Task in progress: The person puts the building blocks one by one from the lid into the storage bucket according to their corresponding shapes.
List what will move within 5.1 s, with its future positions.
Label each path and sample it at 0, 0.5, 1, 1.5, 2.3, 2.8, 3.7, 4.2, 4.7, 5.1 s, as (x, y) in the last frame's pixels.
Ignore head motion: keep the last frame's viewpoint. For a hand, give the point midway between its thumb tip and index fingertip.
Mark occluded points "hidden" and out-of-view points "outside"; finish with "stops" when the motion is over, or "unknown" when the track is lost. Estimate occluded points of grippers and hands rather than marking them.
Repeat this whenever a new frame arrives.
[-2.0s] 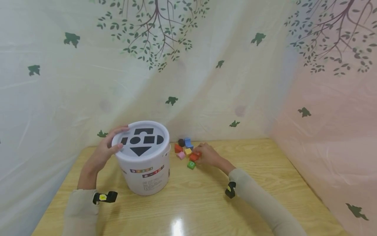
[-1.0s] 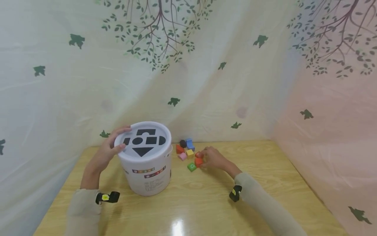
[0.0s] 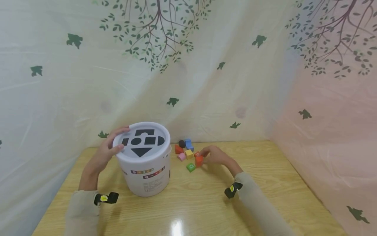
orange-red cube block: (199, 161) (197, 154) (190, 142) (180, 132) (158, 133) (152, 136) (151, 139) hidden hidden hidden
right hand: (200, 160) (199, 153) (191, 142) (182, 132) (159, 132) (153, 137) (153, 141) (153, 140) (155, 136) (167, 128)

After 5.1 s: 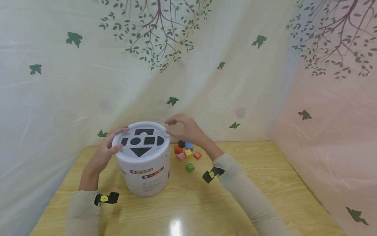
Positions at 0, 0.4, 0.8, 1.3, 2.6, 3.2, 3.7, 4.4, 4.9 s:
flat red square block with a white mark: (197, 155) (197, 155) (197, 155) (197, 155) (197, 158) (198, 159) (195, 151) (186, 137) (177, 129)
right hand: (167, 128) (183, 129) (189, 136) (195, 148) (199, 158) (200, 160) (197, 151) (187, 138) (179, 131)

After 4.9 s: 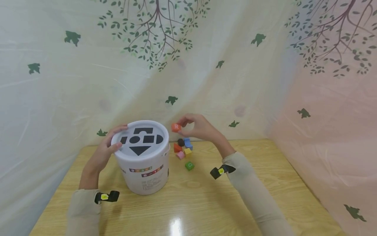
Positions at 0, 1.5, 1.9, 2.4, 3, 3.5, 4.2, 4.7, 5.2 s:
flat red square block with a white mark: (176, 128) (149, 137) (149, 137) hidden hidden hidden hidden hidden hidden
right hand: (178, 130) (152, 137) (152, 138) (152, 137) (160, 129) (177, 132) (190, 149) (188, 152) (189, 154)

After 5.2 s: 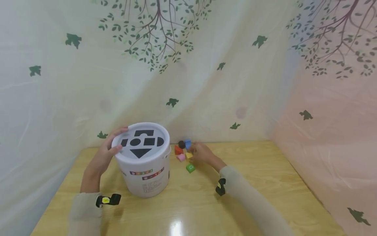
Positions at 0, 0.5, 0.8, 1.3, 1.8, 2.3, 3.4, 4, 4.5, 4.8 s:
yellow cube block: (189, 156) (192, 158) (192, 158) (193, 157) (193, 157) (189, 151) (160, 133) (151, 137) (149, 138) (149, 139)
right hand: (190, 156) (192, 158) (192, 158) (195, 157) (195, 156) (192, 151) (163, 132) (154, 136) (153, 137) (152, 139)

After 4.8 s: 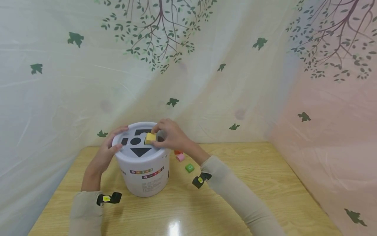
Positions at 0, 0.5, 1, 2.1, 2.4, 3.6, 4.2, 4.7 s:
blue arch block: (189, 146) (189, 146) (189, 146) (189, 146) (189, 146) (188, 147) (190, 149) (188, 134)
right hand: (153, 138) (153, 138) (156, 136) (191, 142) (189, 146) (190, 147) (192, 148) (190, 134)

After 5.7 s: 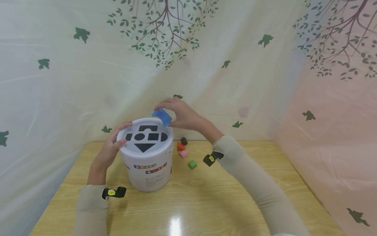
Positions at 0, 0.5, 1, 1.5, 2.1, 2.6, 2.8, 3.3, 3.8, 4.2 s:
blue arch block: (162, 117) (153, 122) (150, 124) (143, 128) hidden hidden hidden hidden hidden hidden
right hand: (161, 119) (152, 124) (150, 125) (151, 126) (150, 126) (157, 121) (164, 117) (183, 130) (192, 154) (194, 162)

